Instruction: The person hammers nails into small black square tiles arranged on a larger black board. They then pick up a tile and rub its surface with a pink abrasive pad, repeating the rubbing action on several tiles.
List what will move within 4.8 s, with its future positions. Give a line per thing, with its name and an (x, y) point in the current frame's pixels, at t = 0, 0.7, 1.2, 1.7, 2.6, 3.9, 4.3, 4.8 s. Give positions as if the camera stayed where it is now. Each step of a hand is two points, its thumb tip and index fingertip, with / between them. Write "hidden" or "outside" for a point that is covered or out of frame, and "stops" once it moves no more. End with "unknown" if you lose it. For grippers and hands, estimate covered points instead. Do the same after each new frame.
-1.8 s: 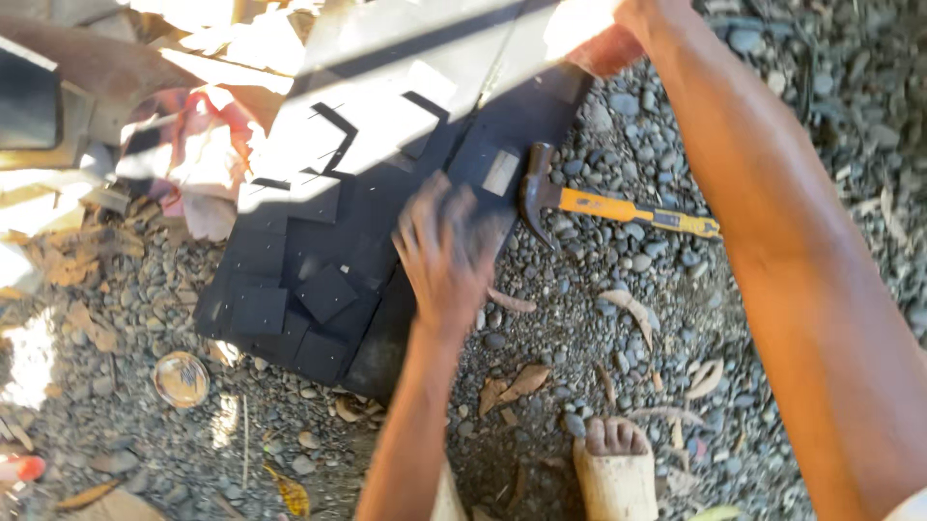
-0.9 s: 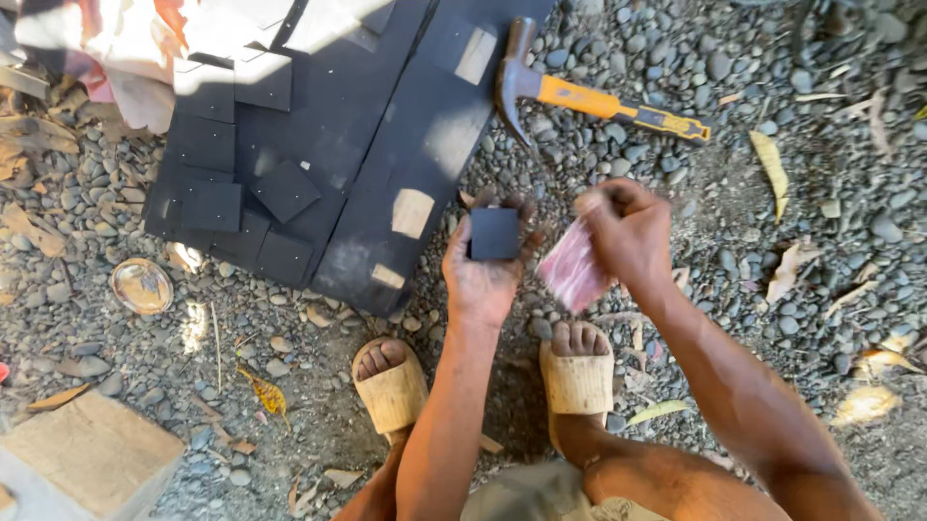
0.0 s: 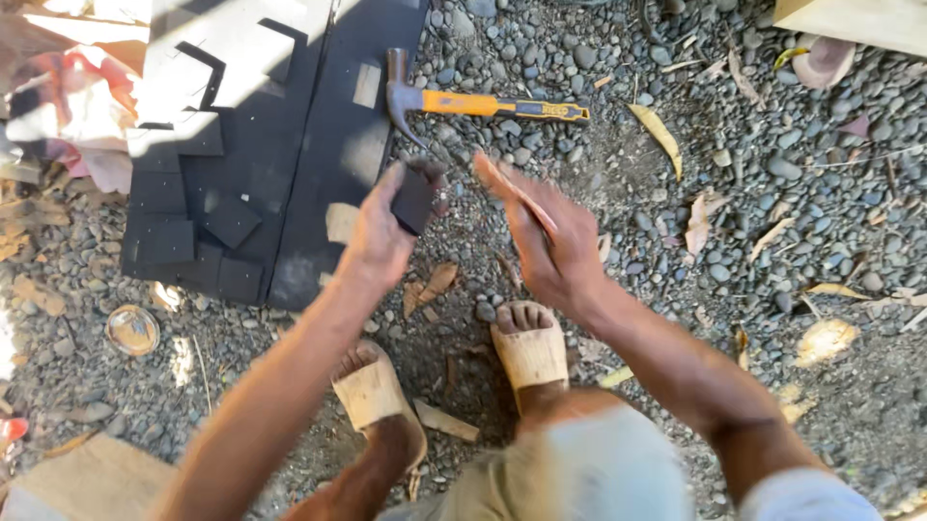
pink abrasive pad: (521, 200) (480, 86) (456, 79) (449, 105) (418, 111) (437, 157) (412, 184) (406, 150)
small black square tile: (413, 200) (479, 110) (460, 108) (406, 157) (410, 141) (391, 154) (390, 141) (403, 158)
left hand: (394, 169)/(422, 165) (435, 56)/(489, 45) (416, 75)/(471, 43) (399, 145)/(405, 128) (410, 130)/(400, 116) (394, 147)/(395, 140) (395, 140)/(390, 137) (413, 154)/(408, 140)
right hand: (501, 219)/(484, 183) (503, 113)/(485, 59) (466, 138)/(454, 100) (464, 101)/(448, 86) (430, 128)/(409, 99) (450, 125)/(429, 115) (434, 164)/(408, 156) (415, 146)/(399, 133)

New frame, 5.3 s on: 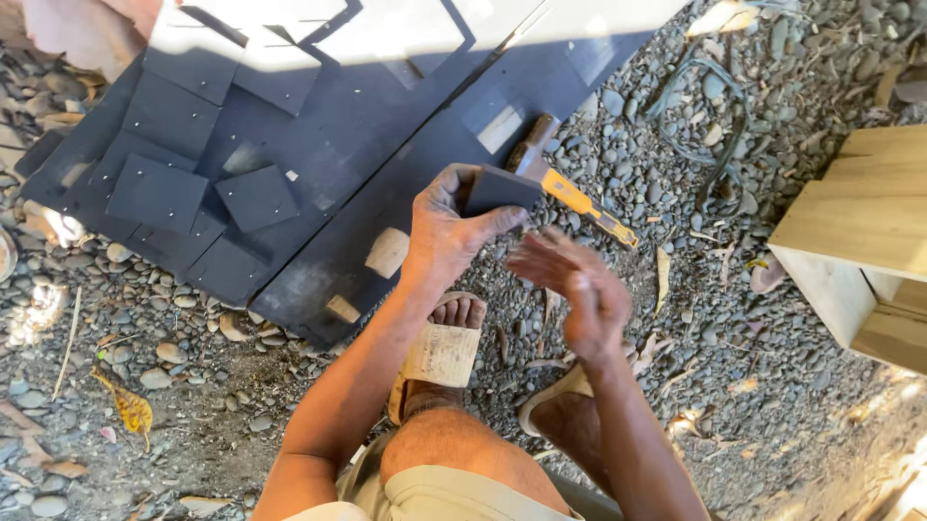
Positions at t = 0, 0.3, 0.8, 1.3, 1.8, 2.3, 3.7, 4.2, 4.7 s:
pink abrasive pad: (540, 263) (526, 197) (542, 209) (522, 208) (517, 202) (506, 196) (557, 255) (577, 260) (605, 256)
small black square tile: (501, 192) (501, 212) (502, 213) (509, 168) (507, 163) hidden hidden (382, 114) (382, 114)
left hand: (524, 214)/(508, 184) (525, 228)/(523, 202) (494, 199)/(495, 177) (447, 175)/(495, 149) (443, 176)/(498, 146) (438, 172)/(509, 164) (394, 102)/(387, 81) unknown
right hand: (580, 253)/(555, 216) (554, 227)/(541, 185) (575, 226)/(554, 194) (494, 259)/(492, 226) (493, 248)/(494, 216) (490, 246)/(485, 215) (610, 233)/(593, 224) (589, 251)/(586, 238) (617, 250)/(616, 231)

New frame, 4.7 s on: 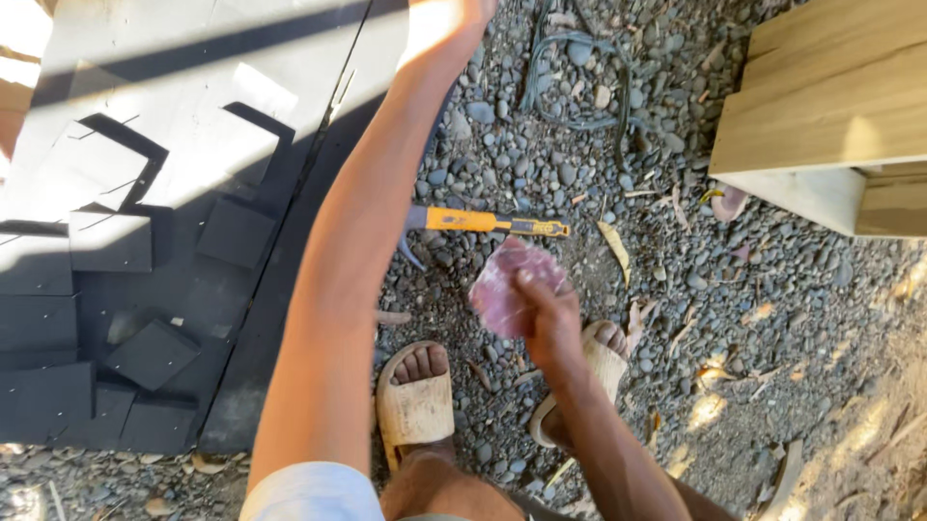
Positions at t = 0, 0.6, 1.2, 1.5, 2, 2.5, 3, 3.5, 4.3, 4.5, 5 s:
pink abrasive pad: (514, 287) (456, 265) (499, 302) (432, 281) (427, 321) (440, 269) (450, 276) (429, 257) (481, 280) (425, 250) (442, 262)
small black square tile: hidden (430, 242) (401, 264) (431, 255) (431, 267) (426, 252) (435, 262) (424, 259) (414, 247) (431, 263) (436, 265)
left hand: (507, 14)/outside (411, 244)/(406, 221) (368, 247)/(396, 253) (383, 241)/(399, 240) (384, 245)/(387, 240) (397, 263)/(405, 235) (417, 267)/(400, 231) (411, 277)/(409, 238) (408, 270)/(393, 238) (418, 283)/(418, 250) (425, 279)/(424, 250)
right hand: (521, 279)/(520, 258) (444, 278)/(438, 240) (518, 309)/(505, 283) (445, 297)/(428, 269) (436, 325)/(418, 300) (446, 283)/(428, 249) (459, 294)/(444, 261) (442, 282)/(426, 238) (496, 292)/(469, 261) (443, 274)/(420, 232) (466, 284)/(436, 249)

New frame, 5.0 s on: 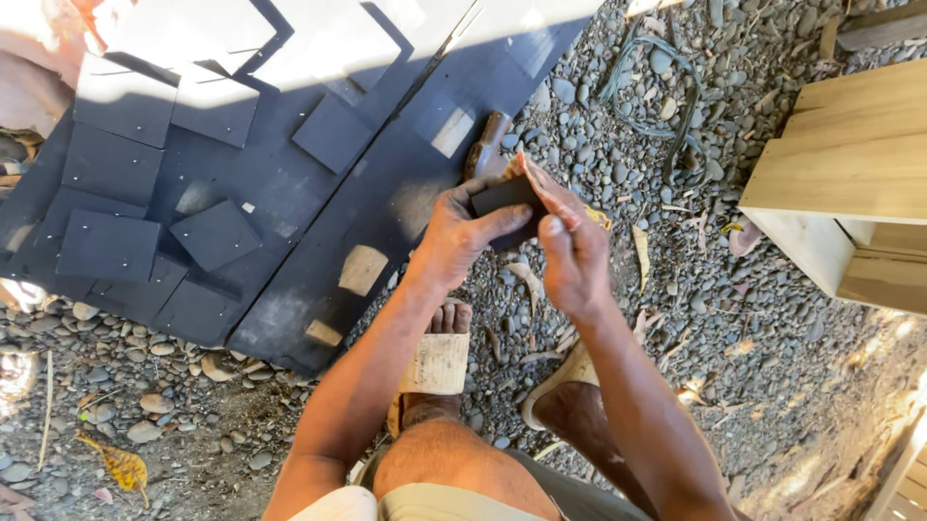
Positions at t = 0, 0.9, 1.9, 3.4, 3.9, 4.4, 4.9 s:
pink abrasive pad: (547, 192) (549, 215) (486, 206) (548, 251) (568, 264) (614, 243) (566, 210)
small black square tile: (508, 211) (478, 184) (484, 205) hidden (322, 19) stops
left hand: (518, 210)/(517, 186) (448, 166)/(478, 132) (438, 165)/(495, 149) outside unknown
right hand: (567, 218)/(544, 180) (539, 236)/(525, 200) (493, 257)/(486, 222) (588, 231)/(567, 218) (578, 249)/(573, 232) (623, 235)/(619, 218) (573, 216)/(556, 180)

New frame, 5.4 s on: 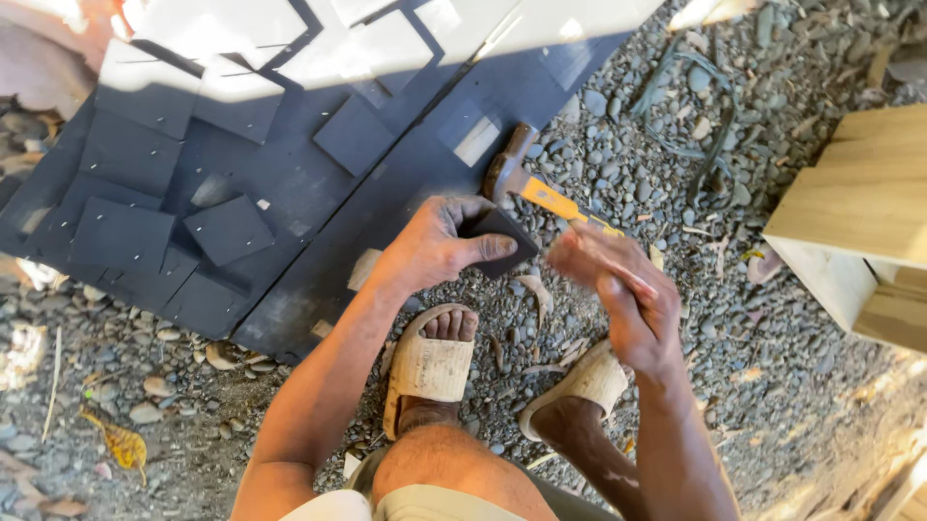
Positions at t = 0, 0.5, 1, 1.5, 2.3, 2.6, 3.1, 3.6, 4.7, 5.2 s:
pink abrasive pad: (594, 260) (586, 242) (568, 230) (545, 223) (552, 215) (561, 253) (558, 219) (568, 239) (581, 245) (513, 272)
small black square tile: (500, 242) (513, 254) (498, 220) (500, 214) (500, 215) (490, 210) (484, 199) (490, 213) (492, 206) (499, 198)
left hand: (515, 255)/(517, 239) (523, 255)/(526, 235) (499, 207)/(498, 202) (500, 197)/(500, 191) (507, 208)/(499, 189) (497, 207)/(490, 191) (487, 195)/(479, 180) (488, 195)/(475, 179) (475, 184)/(481, 171) (475, 177)/(499, 143)
right hand: (589, 271)/(564, 243) (578, 257)/(567, 220) (568, 244)/(567, 203) (546, 245)/(550, 201) (549, 235)/(544, 198) (575, 258)/(562, 219) (565, 238)/(549, 198) (584, 244)/(571, 204) (583, 259)/(580, 226) (528, 288)/(510, 256)

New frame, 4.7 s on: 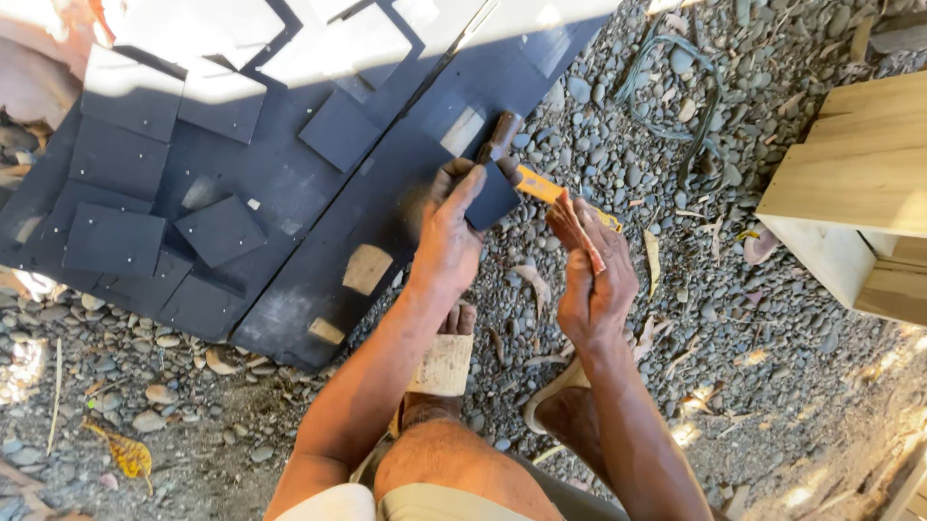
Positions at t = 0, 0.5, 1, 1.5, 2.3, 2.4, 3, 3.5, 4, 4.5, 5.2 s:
pink abrasive pad: (575, 232) (508, 260) (502, 239) (507, 250) (653, 245) (633, 240) (525, 231) (565, 239) (587, 226) (570, 216) (570, 212)
small black square tile: (487, 195) (494, 187) (492, 189) (496, 196) (508, 211) (514, 210) (492, 214) (501, 216) (492, 206) (493, 198) (498, 200)
left hand: (469, 173)/(475, 161) (469, 166)/(493, 132) (472, 167)/(496, 146) (472, 166)/(498, 151) (521, 198)/(502, 180) (526, 204)/(509, 194) (544, 246)/(497, 169) (527, 229)/(493, 164) (459, 171)/(487, 166) (460, 176)/(482, 161) (475, 183)/(494, 161)
right hand: (577, 245)/(574, 213) (523, 275)/(504, 243) (524, 271)/(503, 240) (528, 276)/(505, 254) (679, 239)/(674, 205) (651, 238)/(654, 209) (553, 256)/(537, 223) (589, 252)/(562, 221) (596, 239)/(592, 205) (575, 232)/(576, 195) (547, 225)/(546, 192)

